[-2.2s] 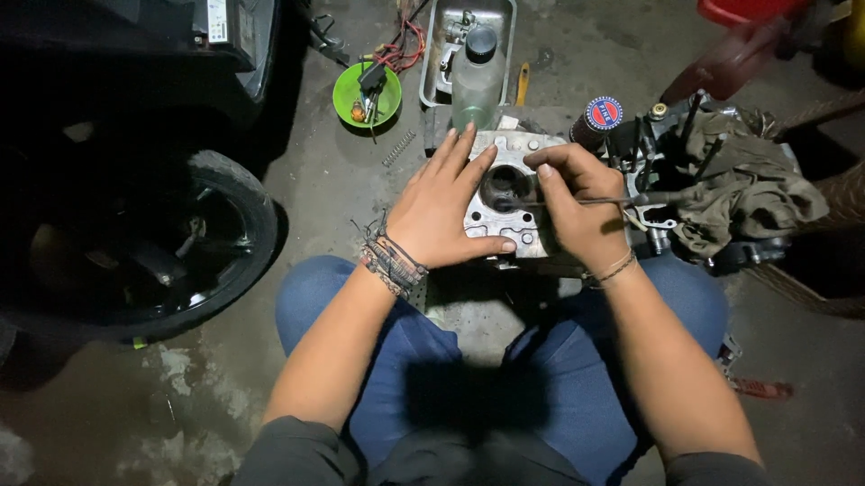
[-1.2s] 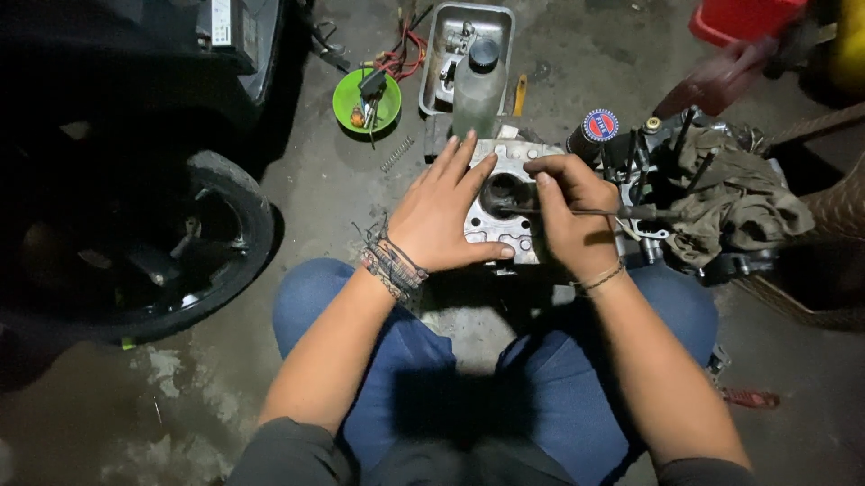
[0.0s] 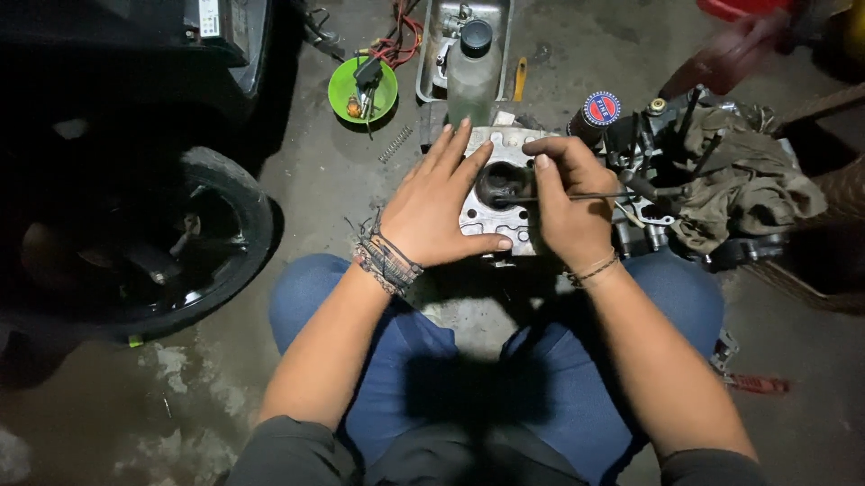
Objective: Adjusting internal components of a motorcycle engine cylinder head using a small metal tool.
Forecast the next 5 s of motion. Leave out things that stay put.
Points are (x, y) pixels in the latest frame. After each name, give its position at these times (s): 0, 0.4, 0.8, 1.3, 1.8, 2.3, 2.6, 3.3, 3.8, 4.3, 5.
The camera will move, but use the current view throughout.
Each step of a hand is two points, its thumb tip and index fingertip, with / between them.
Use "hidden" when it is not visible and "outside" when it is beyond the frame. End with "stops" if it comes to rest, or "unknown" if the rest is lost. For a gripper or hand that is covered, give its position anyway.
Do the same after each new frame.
right hand: (548, 159)/(528, 150) (530, 167)/(510, 160) (544, 158)/(521, 150) (531, 164)/(509, 156) (535, 164)/(518, 156) (553, 158)/(533, 151) (536, 165)/(516, 158) (544, 159)/(521, 152) (551, 160)/(530, 151) (549, 159)/(526, 148) (525, 162)/(505, 156)

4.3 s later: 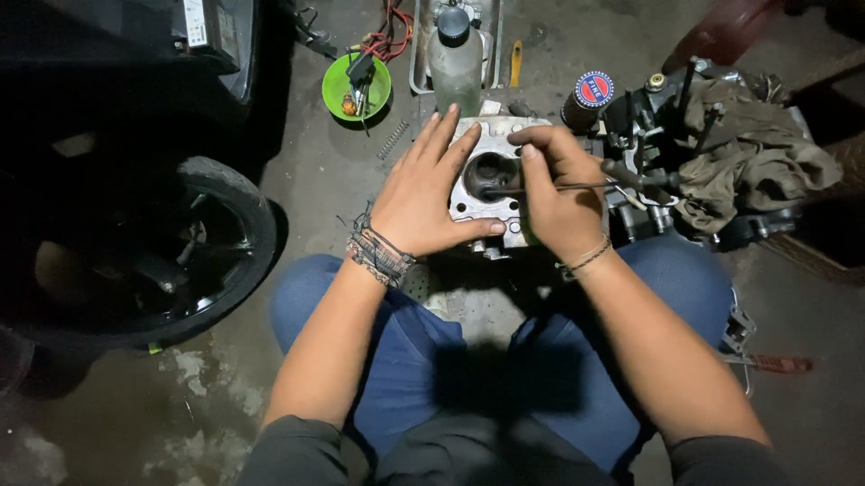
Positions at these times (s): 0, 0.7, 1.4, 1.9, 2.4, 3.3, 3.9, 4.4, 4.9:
T-handle metal tool: (578, 186) (565, 175) (569, 164) (564, 170) (576, 175) (572, 186) (572, 182) (571, 185) (573, 190)
right hand: (534, 147)/(510, 137) (510, 151)/(489, 146) (517, 148)/(496, 142) (512, 146)/(490, 141) (532, 137)/(507, 131) (522, 140)/(500, 136) (533, 135)/(506, 138) (521, 140)/(499, 145) (528, 140)/(504, 145)

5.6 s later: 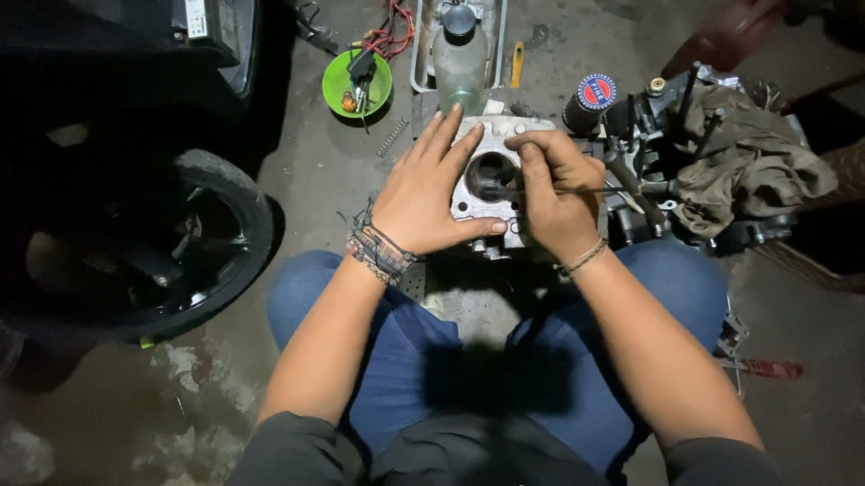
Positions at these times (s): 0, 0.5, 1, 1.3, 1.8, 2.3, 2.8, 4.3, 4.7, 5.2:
T-handle metal tool: (580, 190) (580, 192) (578, 193) (575, 195) (579, 185) (577, 193) (573, 197) (585, 159) (589, 162) (691, 160)
right hand: (530, 144)/(506, 147) (530, 145)/(507, 144) (532, 144)/(509, 144) (530, 145)/(505, 143) (533, 141)/(509, 141) (532, 146)/(508, 142) (523, 146)/(503, 139) (525, 125)/(499, 128) (531, 124)/(507, 129) (623, 126)/(605, 131)

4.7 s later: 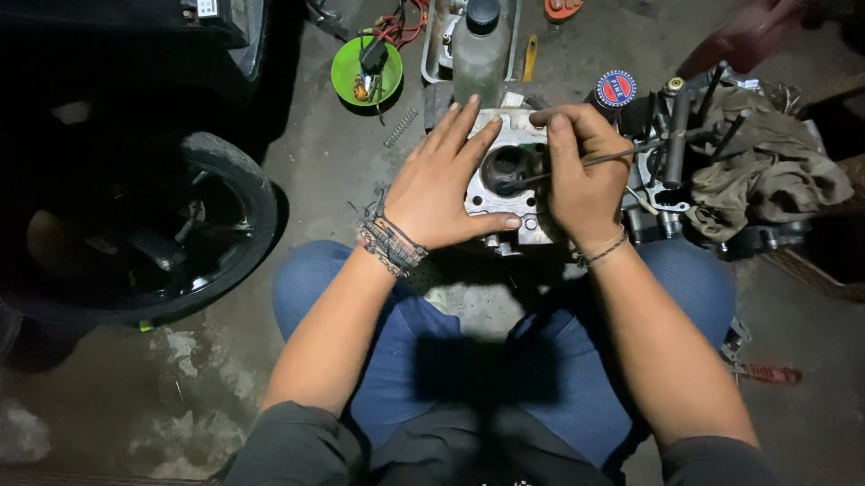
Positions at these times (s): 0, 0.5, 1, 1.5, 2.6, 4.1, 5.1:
T-handle metal tool: (615, 157) (718, 159) (700, 190) (681, 213) (594, 177) (572, 168) (568, 165)
slim silver metal tool: hidden hidden (613, 171) (613, 171) (613, 171) (611, 208) (662, 166)
left hand: (519, 228)/(498, 118) (515, 222)/(501, 117) (575, 203)/(598, 139) (575, 206)/(598, 148) (603, 194)/(578, 207) (580, 170)/(574, 182) (560, 172)/(561, 179)
right hand: (558, 115)/(532, 119) (651, 122)/(630, 127) (625, 185)/(631, 183) (609, 200)/(612, 185) (620, 189)/(617, 173) (600, 195)/(604, 190) (605, 188)/(593, 183)

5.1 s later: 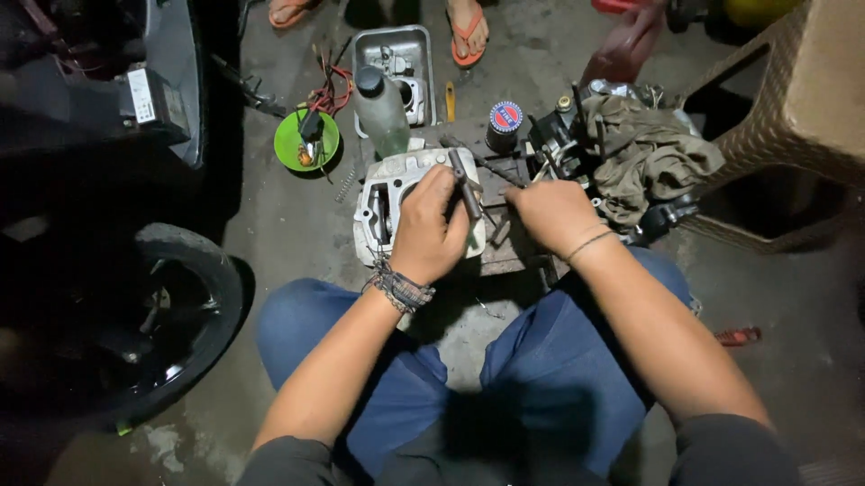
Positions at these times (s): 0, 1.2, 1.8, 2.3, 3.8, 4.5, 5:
T-handle metal tool: (468, 189) (475, 187) (484, 203) (485, 207) (512, 188) (505, 199) (505, 205)
slim silver metal tool: (541, 175) (523, 155) (485, 159) (492, 161) hidden hidden hidden
left hand: (463, 196)/(465, 202) (469, 199)/(470, 204) (482, 208)/(485, 209) (484, 213)/(487, 224) (395, 203)/(369, 175) stops
right hand: (526, 202)/(517, 200) (515, 201)/(520, 192) (497, 206)/(502, 202) (502, 204)/(500, 197) (456, 197)/(442, 196) (452, 198)/(441, 196) (448, 200)/(437, 204)

